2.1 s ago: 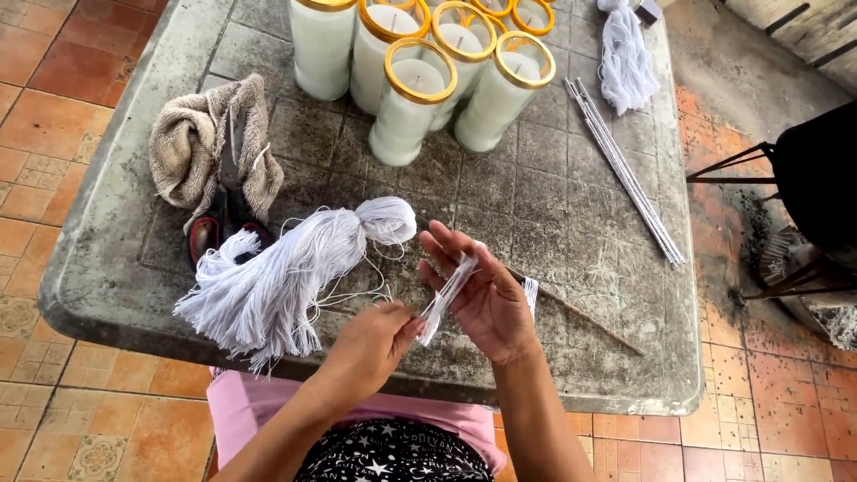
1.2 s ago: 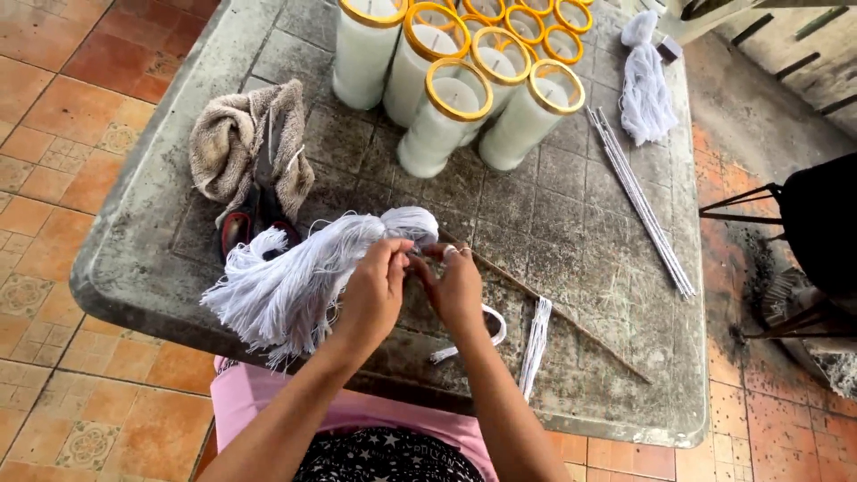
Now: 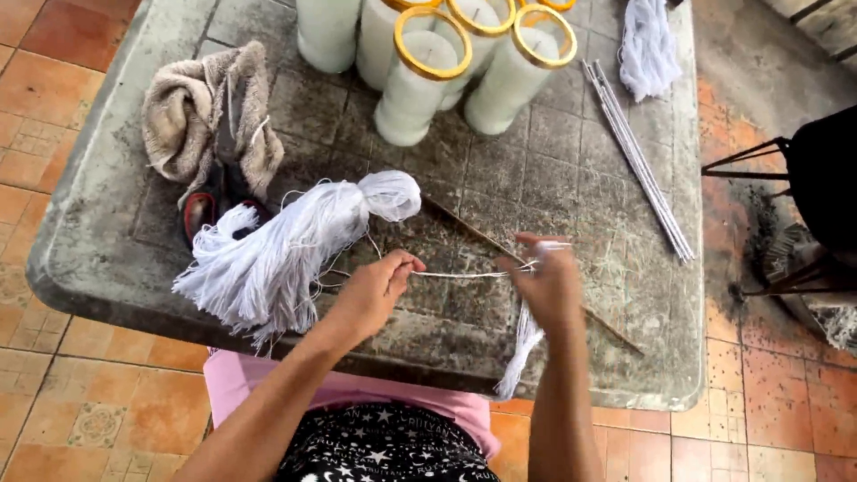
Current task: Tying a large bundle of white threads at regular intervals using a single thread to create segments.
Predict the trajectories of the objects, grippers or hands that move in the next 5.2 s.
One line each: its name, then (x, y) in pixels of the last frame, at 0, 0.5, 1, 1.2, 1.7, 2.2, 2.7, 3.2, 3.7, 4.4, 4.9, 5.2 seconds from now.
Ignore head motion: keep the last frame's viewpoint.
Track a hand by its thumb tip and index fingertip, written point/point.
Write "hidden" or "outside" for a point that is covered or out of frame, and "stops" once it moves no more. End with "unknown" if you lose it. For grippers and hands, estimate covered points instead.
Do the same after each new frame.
small bunch of white threads: (525, 341) (466, 270) (457, 292) (479, 278) (474, 273) (482, 262) (477, 278) (462, 282) (459, 282) (571, 241) (510, 260) (485, 257)
single white thread: (459, 274) (505, 273) (427, 263) (435, 268) (433, 277) (441, 287) (447, 278) (438, 279) (431, 279) (428, 215) (450, 274) (434, 277)
left hand: (404, 275)/(417, 277) (412, 276)/(415, 285) (424, 263)/(433, 279) (430, 276)/(433, 289) (435, 290)/(440, 293) (432, 300)/(439, 300) (434, 300)/(438, 301) (432, 271)/(429, 278) (425, 268)/(423, 281) (313, 219)/(318, 220) (422, 273)/(417, 266) (430, 281)/(425, 273)
right hand: (500, 264)/(515, 260) (429, 279)/(431, 283) (417, 301)/(420, 303) (436, 281)/(434, 272) (440, 272)/(440, 278) (461, 256)/(455, 263) (438, 283)/(433, 280) (413, 297)/(423, 301) (411, 297)/(417, 297) (527, 226)/(538, 226) (460, 289)/(463, 256) (440, 275)/(440, 268)

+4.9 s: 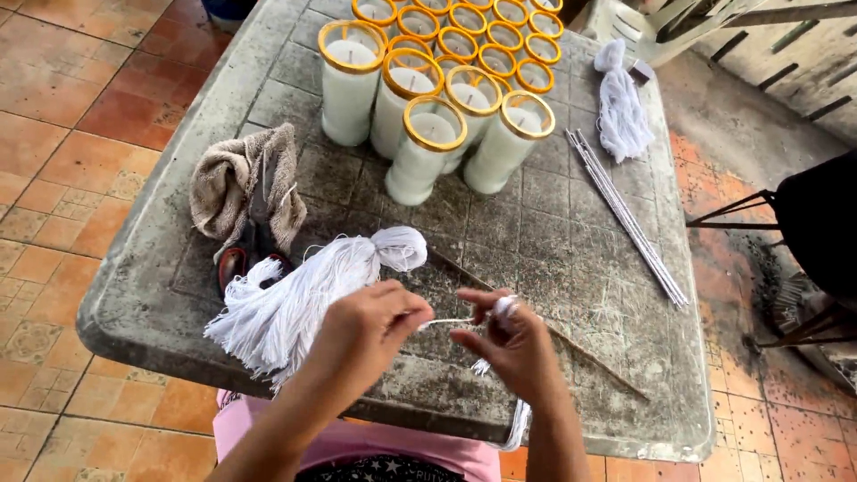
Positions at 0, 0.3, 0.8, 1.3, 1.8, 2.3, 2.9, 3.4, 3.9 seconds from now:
small bunch of white threads: (503, 308) (479, 304) (493, 308) (500, 313) (499, 309) (497, 314) (442, 364) (442, 362) (461, 357)
single white thread: (449, 321) (434, 323) (434, 321) (412, 325) (454, 316) (456, 312) (445, 321) (440, 316) (451, 313)
left hand: (423, 319)/(418, 313) (430, 326)/(426, 320) (438, 340)/(446, 342) (440, 328)/(436, 318) (446, 324)/(437, 326) (449, 331)/(452, 316) (435, 318)/(436, 324) (430, 305)/(431, 310) (438, 321)/(436, 324)
right hand: (459, 335)/(461, 304) (439, 321)/(439, 315) (440, 324)/(438, 320) (454, 332)/(454, 324) (456, 324)/(458, 319) (467, 321)/(458, 323) (458, 325)/(455, 336) (451, 327)/(445, 327) (476, 312)/(469, 308)

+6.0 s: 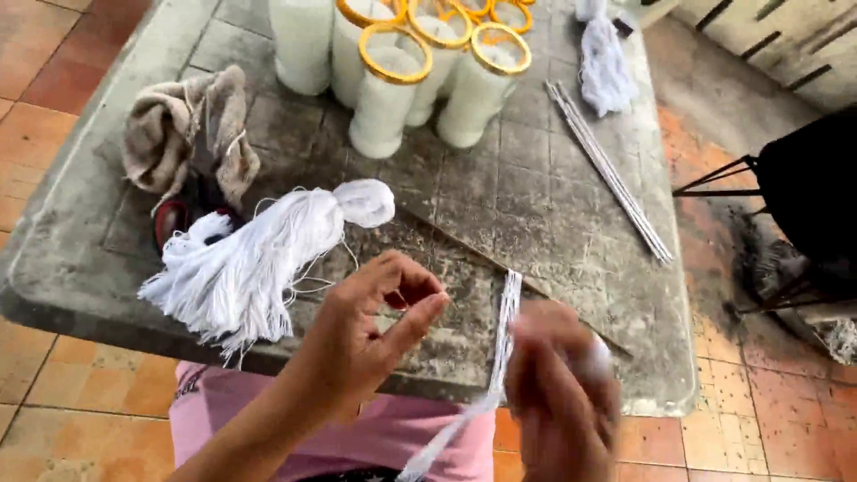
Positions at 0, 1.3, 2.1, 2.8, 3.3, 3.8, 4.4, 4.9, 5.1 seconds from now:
thin wooden stick: (512, 274) (512, 274) (512, 274) (512, 274) (512, 274) (512, 274) (553, 288) (566, 234) (419, 274)
small bunch of white threads: (469, 415) (543, 378) (434, 320) (421, 336) (408, 327) (475, 317) (603, 415) (543, 354) (531, 347)
small bunch of white threads: (508, 321) (508, 321) (508, 321) (508, 321) (508, 321) (508, 321) (544, 335) (622, 242) (478, 292)
left hand: (441, 304)/(440, 311) (403, 274)/(402, 280) (402, 266)/(406, 275) (419, 276)/(429, 263) (382, 321)/(378, 334) (436, 313)/(433, 344) (505, 274)/(513, 266) (483, 242)/(493, 220) (373, 277)/(373, 264)
right hand: (522, 332)/(502, 304) (459, 331)/(443, 347) (429, 266)/(418, 272) (430, 266)/(416, 283) (467, 253)/(453, 273) (525, 336)/(523, 348) (597, 373)/(594, 392) (554, 301)/(550, 307) (563, 291)/(547, 290)

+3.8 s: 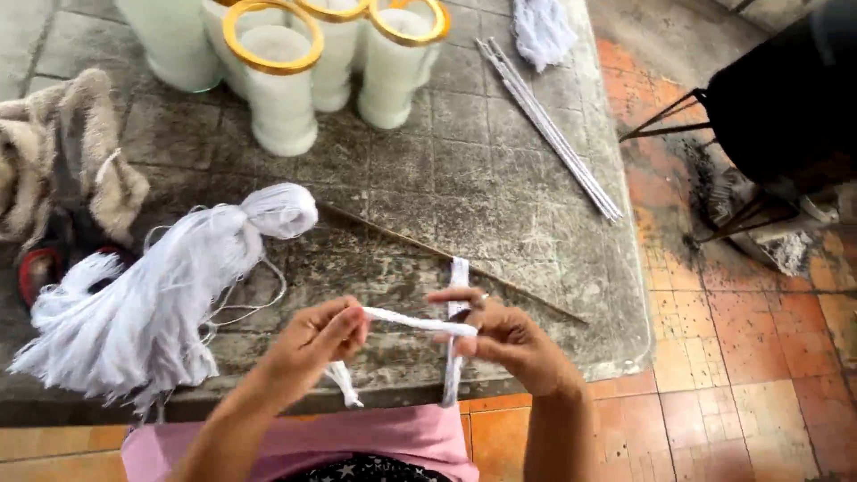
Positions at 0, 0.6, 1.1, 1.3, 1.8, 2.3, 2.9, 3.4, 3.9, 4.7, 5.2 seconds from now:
thin wooden stick: (455, 260) (485, 274) (454, 243) (320, 297) (273, 312) (331, 321) (471, 216) (443, 242) (430, 247) stops
small bunch of white threads: (408, 321) (550, 402) (490, 343) (479, 336) (464, 336) (417, 297) (456, 288) hidden hidden hidden hidden
small bunch of white threads: (454, 355) (471, 333) (480, 271) (373, 320) (323, 349) (354, 320) (440, 299) (339, 351) stops
single white thread: hidden hidden hidden hidden hidden hidden hidden hidden hidden (299, 233) (292, 261)
left hand: (368, 322)/(370, 354) (445, 262)/(451, 254) (384, 254)/(391, 228) (278, 302)/(274, 289) (234, 323)/(231, 310) (336, 337)/(338, 317) (439, 237)/(446, 227) (400, 236)/(414, 228) (285, 228)/(274, 223) (263, 234)/(264, 219) (265, 231)/(268, 223)
right hand: (460, 337)/(459, 350) (541, 359)/(540, 380) (497, 285)/(493, 292) (505, 273)/(490, 274) (500, 266)/(482, 269) (421, 302)/(403, 296) (407, 352)/(398, 385) (417, 463)/outside (305, 240)/(302, 217) (308, 238)/(310, 233) (322, 284)/(320, 284)

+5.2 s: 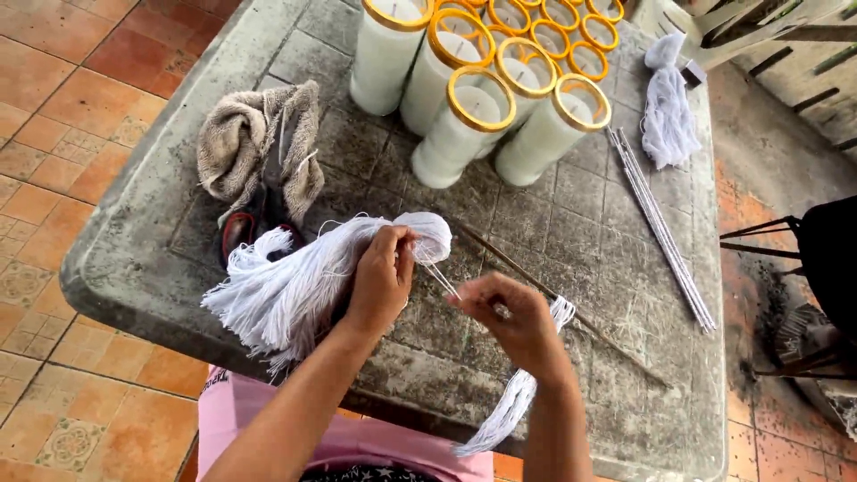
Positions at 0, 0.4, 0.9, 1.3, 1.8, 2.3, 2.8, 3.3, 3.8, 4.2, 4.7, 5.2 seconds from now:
single white thread: (443, 280) (584, 477) (491, 300) (468, 298) (438, 295) (475, 322) (471, 325) (484, 329) (497, 330) (471, 366) (471, 316) (444, 314)
left hand: (408, 244)/(412, 238) (416, 249)/(422, 246) (424, 299)/(429, 329) (440, 309)/(434, 322) (454, 319)/(463, 330) (464, 341)/(460, 351) (464, 321)/(461, 328) (459, 323)/(457, 341) (438, 336)/(447, 357) (442, 316)/(444, 296) (412, 299)/(412, 320) (421, 314)/(419, 330)
right hand: (463, 308)/(462, 307) (490, 375)/(488, 377) (585, 306)/(592, 307) (447, 330)/(444, 332) (446, 333)/(433, 355) (464, 322)/(450, 317) (452, 335)/(444, 350) (444, 338)/(436, 353) (578, 309)/(558, 310) (520, 320)/(507, 324) (538, 316)/(532, 322) (457, 322)/(455, 315)

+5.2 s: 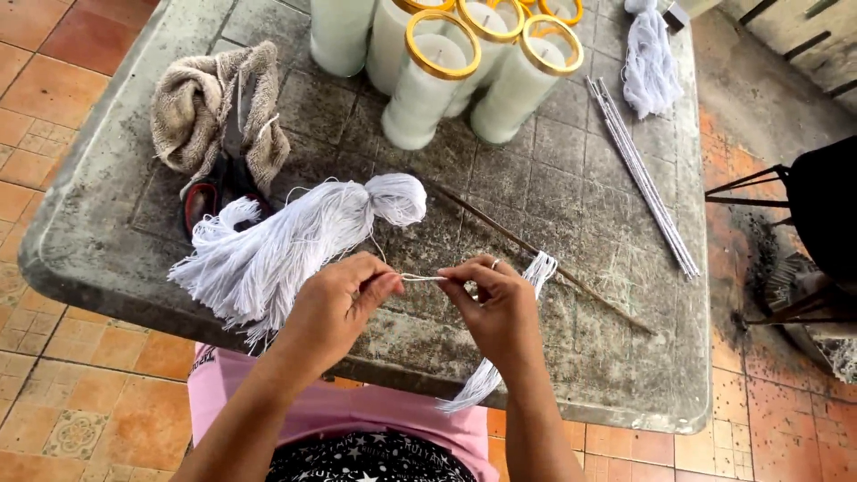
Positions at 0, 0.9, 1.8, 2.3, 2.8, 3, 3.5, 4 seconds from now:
single white thread: (423, 278) (436, 300) (460, 292) (458, 289) (446, 294) (434, 290) (426, 282) (424, 320)
left hand: (398, 279)/(398, 296) (429, 324)/(445, 326) (461, 312)/(452, 307) (446, 292)/(452, 292) (436, 293)/(437, 304) (421, 277)/(428, 289) (406, 267)/(414, 279) (427, 295)/(428, 301)
right hand: (438, 286)/(435, 279) (438, 293)/(430, 284) (453, 286)/(456, 281) (456, 297)/(454, 297) (453, 281)/(445, 295) (448, 284)/(444, 300) (444, 292)/(435, 288) (430, 298)/(410, 290)

